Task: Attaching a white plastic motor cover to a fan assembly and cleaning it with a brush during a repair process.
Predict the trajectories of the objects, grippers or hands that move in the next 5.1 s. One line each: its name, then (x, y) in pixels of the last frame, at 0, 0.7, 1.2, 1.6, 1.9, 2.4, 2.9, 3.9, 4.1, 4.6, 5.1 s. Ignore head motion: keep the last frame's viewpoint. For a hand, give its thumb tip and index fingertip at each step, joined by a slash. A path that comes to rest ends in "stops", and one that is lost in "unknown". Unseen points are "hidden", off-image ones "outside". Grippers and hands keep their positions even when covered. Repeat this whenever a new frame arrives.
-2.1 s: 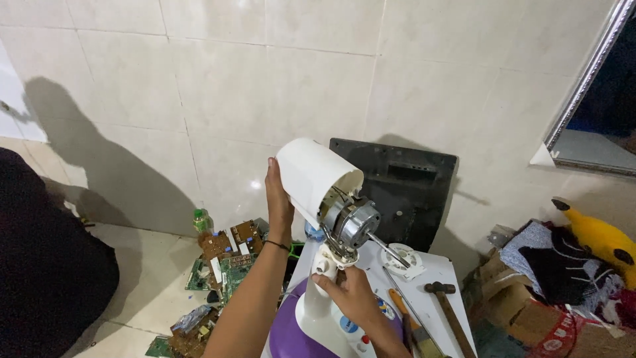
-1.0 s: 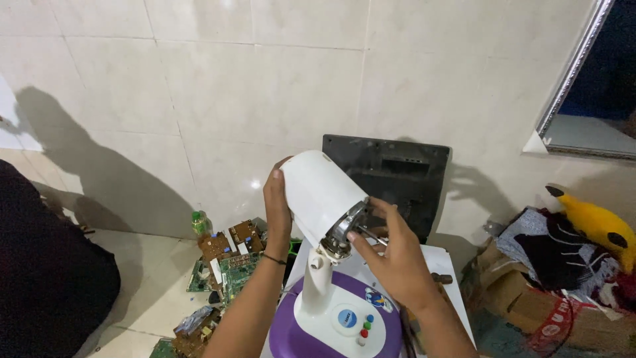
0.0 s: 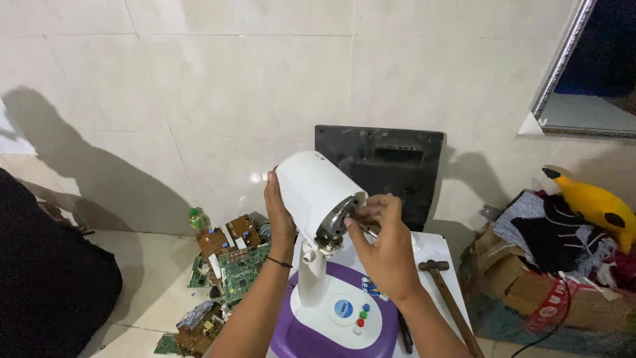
white cylindrical motor cover: (317, 194) (318, 196) (317, 197) (325, 195) (327, 194) (322, 195) (324, 199) (327, 204) stops
left hand: (271, 177)/(290, 166) (273, 184)/(288, 177) (272, 183)/(287, 176) (303, 167)/(311, 151) (298, 162)/(301, 176) (290, 161)/(305, 153) (294, 173)/(309, 163) (287, 179)/(296, 174) (279, 187)/(294, 178) (285, 207)/(284, 202) (286, 206)/(282, 200)
right hand: (348, 227)/(367, 205) (351, 225)/(353, 215) (352, 226)/(354, 219) (351, 229)/(355, 223) (351, 229)/(354, 221) (351, 231)/(355, 224) (350, 231)/(355, 226) (326, 271)/(357, 216) (320, 266)/(355, 215) (323, 266)/(364, 218) (371, 256)/(390, 238)

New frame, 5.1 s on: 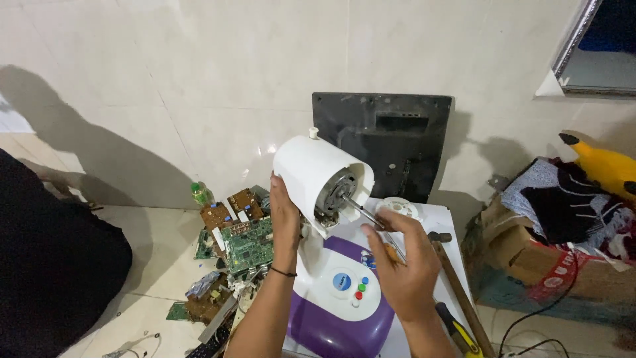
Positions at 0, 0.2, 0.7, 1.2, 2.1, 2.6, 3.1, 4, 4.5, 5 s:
round white vented front plate: (397, 211) (397, 211) (397, 211) (397, 211) (397, 211) (397, 211) (397, 211) (397, 211) (397, 211) (375, 206)
right hand: (365, 233)/(385, 213) (373, 229)/(377, 215) (367, 226)/(375, 224) (362, 227)/(380, 219) (358, 218)/(364, 212) (356, 219)/(362, 213) (363, 215)/(367, 219) (381, 269)/(388, 234) (410, 319)/(408, 312) (383, 219)/(400, 201)

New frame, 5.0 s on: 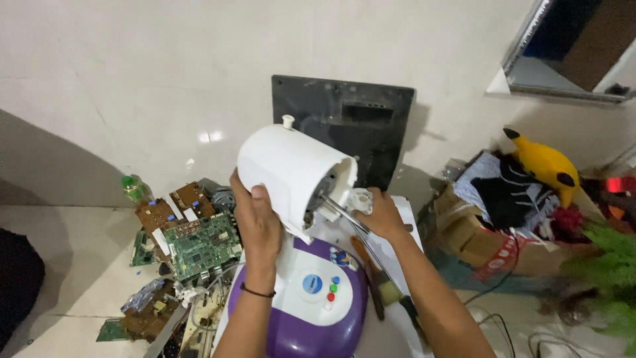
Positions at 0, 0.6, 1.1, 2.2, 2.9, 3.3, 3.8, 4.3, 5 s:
round white vented front plate: (360, 201) (373, 192) (380, 238) (362, 213) (303, 222) (294, 222) (292, 223) (300, 222) (295, 224)
left hand: (250, 185)/(250, 163) (255, 184)/(253, 160) (257, 184)/(251, 164) (260, 185)/(254, 164) (246, 186)/(241, 161) (243, 187)/(240, 163) (279, 197)/(241, 162) (272, 197)/(239, 160) (272, 193)/(234, 157)
right hand: (355, 211)/(369, 192) (358, 201)/(390, 188) (327, 259)/(407, 188) (303, 231)/(371, 170) (302, 246)/(354, 170) (304, 239)/(356, 172) (297, 240)/(353, 169) stops

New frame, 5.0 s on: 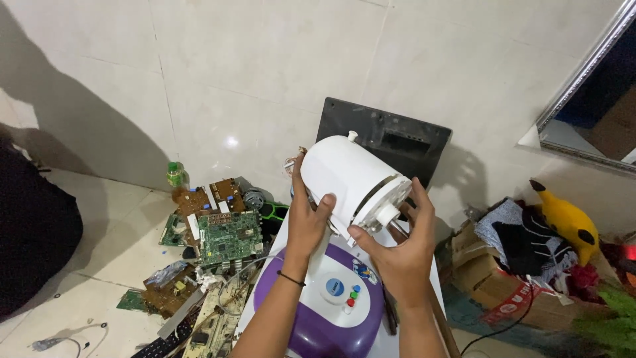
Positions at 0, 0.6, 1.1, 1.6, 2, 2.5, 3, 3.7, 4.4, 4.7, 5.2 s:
round white vented front plate: (382, 208) (385, 207) (381, 207) (381, 206) (379, 209) (378, 206) (376, 207) (374, 204) (364, 206) (368, 203) (377, 202)
left hand: (334, 191)/(301, 157) (337, 193)/(305, 160) (339, 194)/(307, 159) (340, 196)/(307, 158) (347, 206)/(309, 157) (332, 193)/(303, 161) (335, 194)/(307, 161) (331, 187)/(310, 160) stops
right hand: (351, 233)/(413, 183) (350, 229)/(408, 172) (348, 229)/(394, 170) (347, 229)/(395, 162) (343, 239)/(401, 169) (359, 245)/(409, 187) (358, 236)/(406, 188) (372, 227)/(390, 198) (383, 217)/(381, 200) (381, 224)/(382, 201) (370, 239)/(394, 202)

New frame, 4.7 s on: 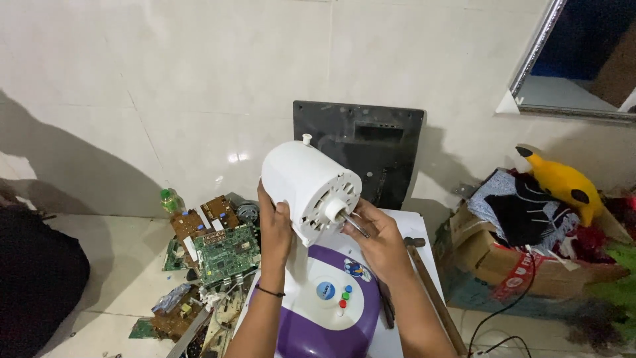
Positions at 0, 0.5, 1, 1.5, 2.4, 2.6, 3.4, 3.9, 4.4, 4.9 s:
white cylindrical motor cover: (306, 183) (306, 180) (301, 181) (303, 181) (314, 169) (316, 168) (304, 162) (311, 159) stops
round white vented front plate: (332, 205) (336, 204) (328, 204) (331, 205) (329, 197) (331, 198) (318, 195) (303, 191) (304, 198) (314, 198)
purple and white fan base with motor: (319, 296) (319, 296) (319, 296) (319, 296) (319, 299) (319, 298) (311, 296) stops
orange-handled paintbrush: hidden hidden hidden (387, 283) (387, 283) (387, 283) (387, 283) (387, 283) (387, 283) (364, 261)
left hand: (277, 200)/(265, 172) (284, 199)/(264, 174) (281, 200)/(257, 175) (295, 211)/(254, 175) (330, 219)/(277, 178) (331, 219)/(278, 176) (310, 239)/(295, 223) (314, 242)/(308, 230) (314, 242)/(299, 228) (314, 242)/(295, 222)
right hand: (347, 224)/(347, 200) (332, 243)/(355, 200) (305, 241)/(331, 200) (330, 291)/(343, 252) (362, 342)/(359, 327) (364, 342)/(360, 329) (373, 326)/(369, 320) (376, 322)/(371, 316) (383, 308)/(381, 297) (365, 263)/(377, 261)

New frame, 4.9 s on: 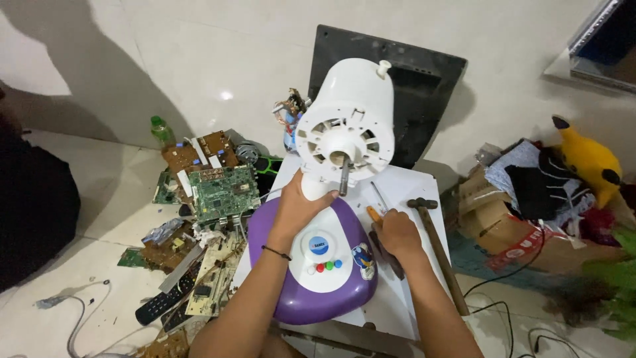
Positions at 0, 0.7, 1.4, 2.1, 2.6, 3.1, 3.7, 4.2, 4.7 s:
round white vented front plate: (343, 144) (347, 143) (353, 136) (352, 135) (352, 140) (351, 137) (343, 136) (340, 139) (330, 135)
orange-handled paintbrush: (379, 221) (347, 264) (322, 248) (324, 253) (307, 293) (325, 295) (385, 265) (385, 332) (398, 264)
right hand: (379, 223)/(391, 222) (352, 262)/(352, 255) (329, 255)/(331, 249) (329, 259)/(324, 246) (328, 267)/(323, 255) (338, 283)/(333, 274) (380, 277)/(371, 265) (388, 312)/(384, 309) (399, 281)/(400, 276)

